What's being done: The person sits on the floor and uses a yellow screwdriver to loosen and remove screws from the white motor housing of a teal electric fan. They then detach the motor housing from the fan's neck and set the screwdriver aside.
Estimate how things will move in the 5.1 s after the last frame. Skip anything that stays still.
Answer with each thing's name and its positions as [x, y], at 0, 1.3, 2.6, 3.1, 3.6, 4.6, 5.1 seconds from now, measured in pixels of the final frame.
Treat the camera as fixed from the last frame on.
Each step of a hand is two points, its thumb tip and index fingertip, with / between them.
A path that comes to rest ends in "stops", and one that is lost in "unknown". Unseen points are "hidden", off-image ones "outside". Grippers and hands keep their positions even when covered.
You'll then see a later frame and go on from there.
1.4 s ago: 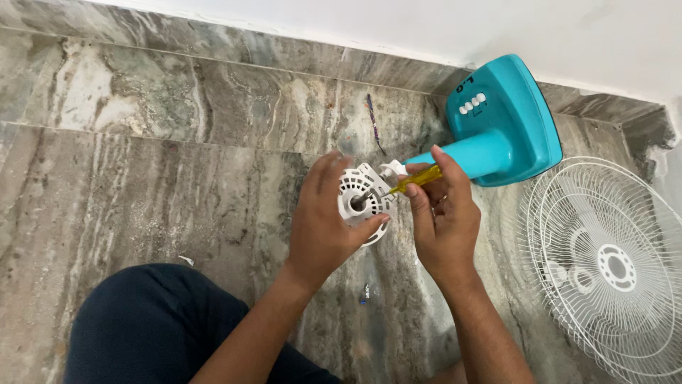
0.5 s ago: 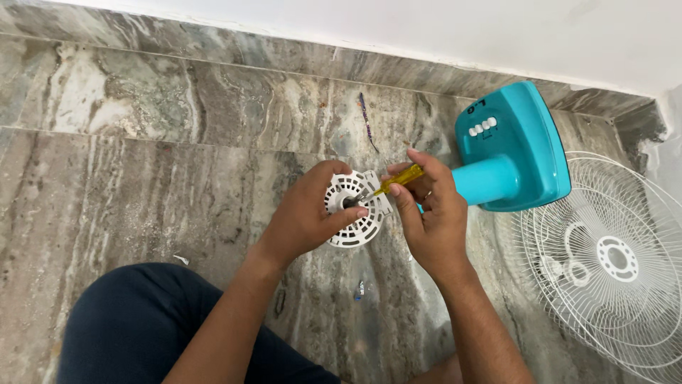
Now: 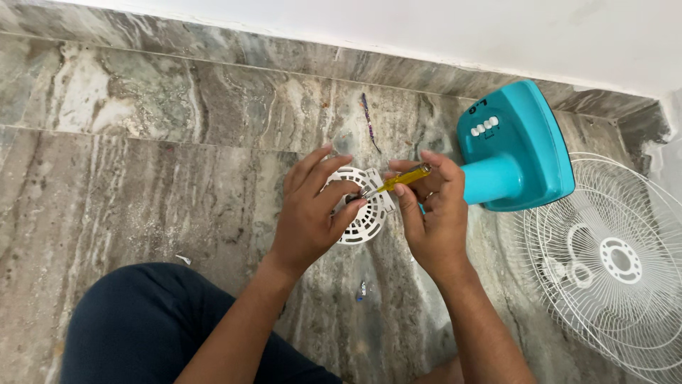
yellow screwdriver: [399, 180] [393, 181] [390, 181] [388, 186] [393, 180] [328, 348] [328, 348]
teal fan with white motor housing: [485, 179] [493, 177] [491, 176] [494, 177] [494, 176] [472, 207] [472, 207]
left hand: [362, 202]/[355, 191] [363, 203]/[354, 195] [362, 201]/[354, 195] [362, 203]/[354, 195] [363, 202]/[355, 194] [352, 225]/[351, 214] [326, 303]/[333, 287]
right hand: [400, 189]/[422, 155] [403, 182]/[415, 158] [407, 178]/[411, 155] [397, 188]/[400, 168] [418, 179]/[416, 159] [399, 213]/[399, 204] [348, 332]/[357, 316]

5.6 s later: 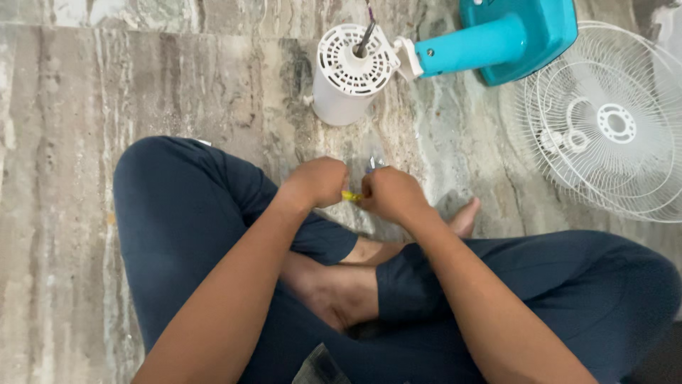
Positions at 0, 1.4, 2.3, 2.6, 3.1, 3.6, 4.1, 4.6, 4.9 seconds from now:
yellow screwdriver: [352, 196] outside outside outside outside outside outside outside outside
teal fan with white motor housing: [485, 45] outside outside outside outside outside outside stops
left hand: [336, 191]/[336, 187] [372, 54]/[366, 42] [362, 57]/[360, 44] [361, 58]/[360, 47] [358, 57]/[361, 48] stops
right hand: [360, 205]/[368, 199] [404, 36]/[408, 18] [400, 42]/[408, 21] [394, 34]/[399, 13] [412, 21]/outside [414, 13]/outside [418, 11]/outside [414, 13]/outside [420, 6]/outside

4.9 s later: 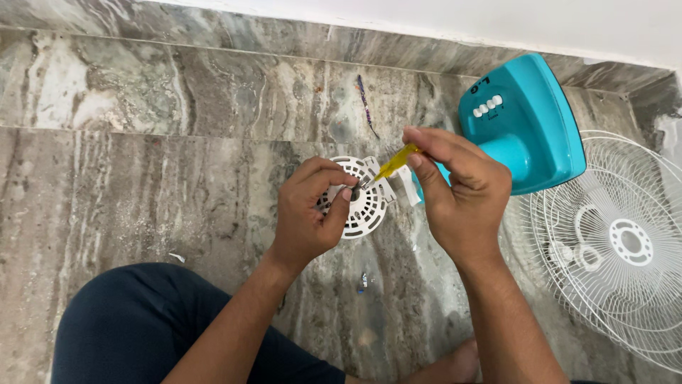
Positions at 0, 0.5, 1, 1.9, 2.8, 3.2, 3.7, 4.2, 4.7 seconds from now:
right hand: [411, 155]/[411, 135] [405, 159]/[409, 146] [405, 162]/[406, 145] [399, 167]/[405, 152] [406, 159]/[405, 147] [401, 161]/[406, 143] [399, 164]/[406, 150] [396, 163]/[407, 155] [399, 166]/[405, 147]

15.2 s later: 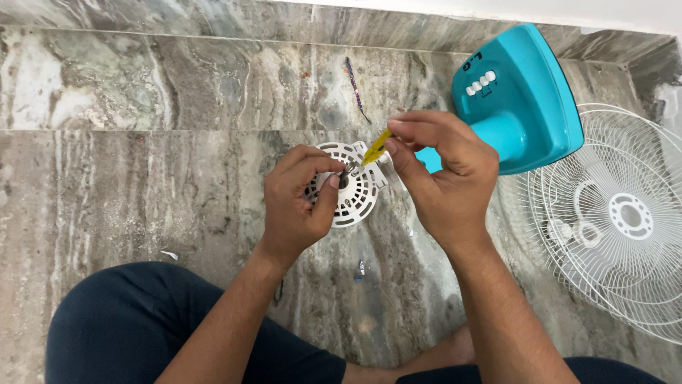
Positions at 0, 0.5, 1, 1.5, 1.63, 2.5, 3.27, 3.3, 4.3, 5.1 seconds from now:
yellow screwdriver: [375, 149] [377, 146] [377, 147] [376, 150] [373, 157] [374, 150] [376, 153] [377, 152] [397, 143] [399, 144]
left hand: [332, 176]/[339, 168] [331, 175]/[338, 166] [332, 176]/[339, 166] [332, 176]/[337, 167] [331, 175]/[338, 166] [333, 175]/[338, 166] [332, 174]/[337, 166] [332, 174]/[337, 166] [355, 190]/[344, 176] [355, 193]/[350, 178]
right hand: [390, 144]/[394, 129] [392, 147]/[395, 127] [385, 150]/[394, 126] [381, 154]/[386, 130] [380, 154]/[387, 134] [384, 150]/[386, 127] [387, 150]/[392, 128] [388, 149]/[393, 127] [424, 125]/[430, 108] [428, 123]/[427, 108]

